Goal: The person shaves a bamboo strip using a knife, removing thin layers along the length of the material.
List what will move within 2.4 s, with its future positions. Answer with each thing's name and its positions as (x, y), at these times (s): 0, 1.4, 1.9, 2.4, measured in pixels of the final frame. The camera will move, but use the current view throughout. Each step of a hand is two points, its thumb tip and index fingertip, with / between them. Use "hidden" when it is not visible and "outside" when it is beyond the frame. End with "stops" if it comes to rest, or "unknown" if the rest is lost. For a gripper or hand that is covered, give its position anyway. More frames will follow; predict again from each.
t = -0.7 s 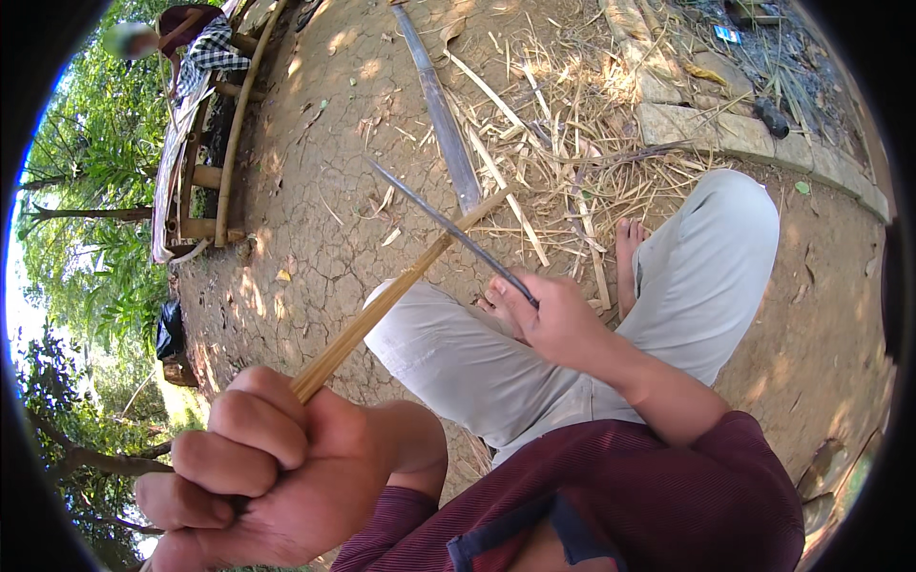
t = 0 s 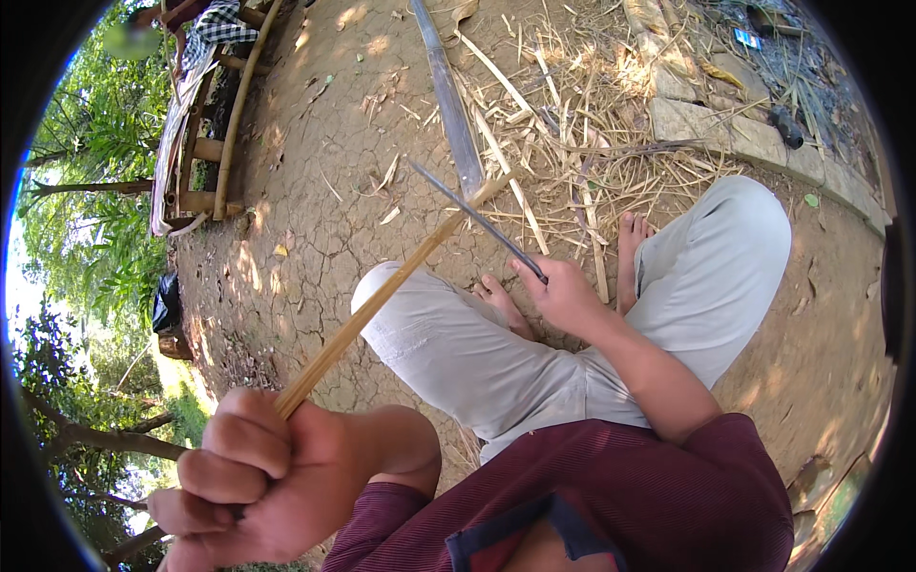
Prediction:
long thin bamboo strip: (381, 297) (367, 249) (248, 201) (219, 191)
knife with orange handle: (487, 226) (542, 204) (520, 218) (409, 159)
left hand: (174, 565)/(234, 521) (116, 498)/(182, 465) (61, 309)/(100, 247) (49, 217)/(95, 143)
right hand: (518, 281)/(515, 260) (549, 229)/(556, 236) (521, 250)/(531, 241) (470, 246)/(461, 208)

